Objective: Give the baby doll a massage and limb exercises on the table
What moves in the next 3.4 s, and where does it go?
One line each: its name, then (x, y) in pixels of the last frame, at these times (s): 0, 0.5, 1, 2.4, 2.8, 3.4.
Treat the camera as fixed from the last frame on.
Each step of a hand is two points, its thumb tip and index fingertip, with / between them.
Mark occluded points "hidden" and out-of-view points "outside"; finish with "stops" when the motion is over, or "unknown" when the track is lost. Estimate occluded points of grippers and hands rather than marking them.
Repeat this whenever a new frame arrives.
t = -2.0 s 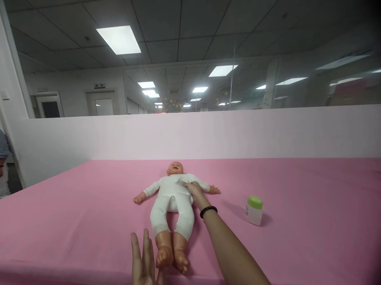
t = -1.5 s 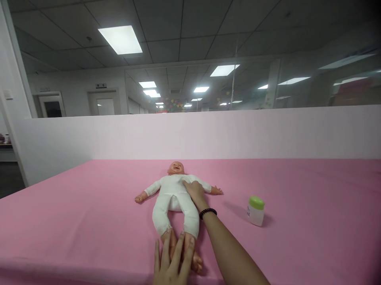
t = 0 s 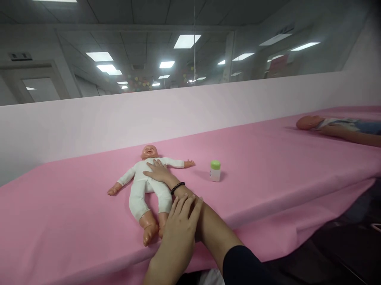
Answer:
left hand: (188, 219)/(202, 198) (187, 227)/(203, 212) (179, 233)/(195, 211) outside/(193, 281) unknown

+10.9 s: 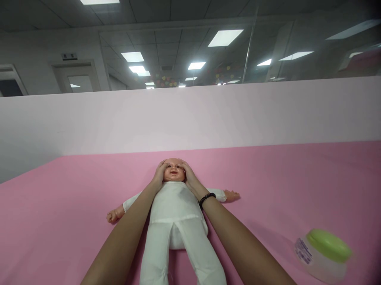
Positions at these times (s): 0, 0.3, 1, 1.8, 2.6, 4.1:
right hand: (180, 159)/(178, 157) (179, 159)/(177, 158) (174, 173)/(178, 157) (176, 178)/(178, 158) stops

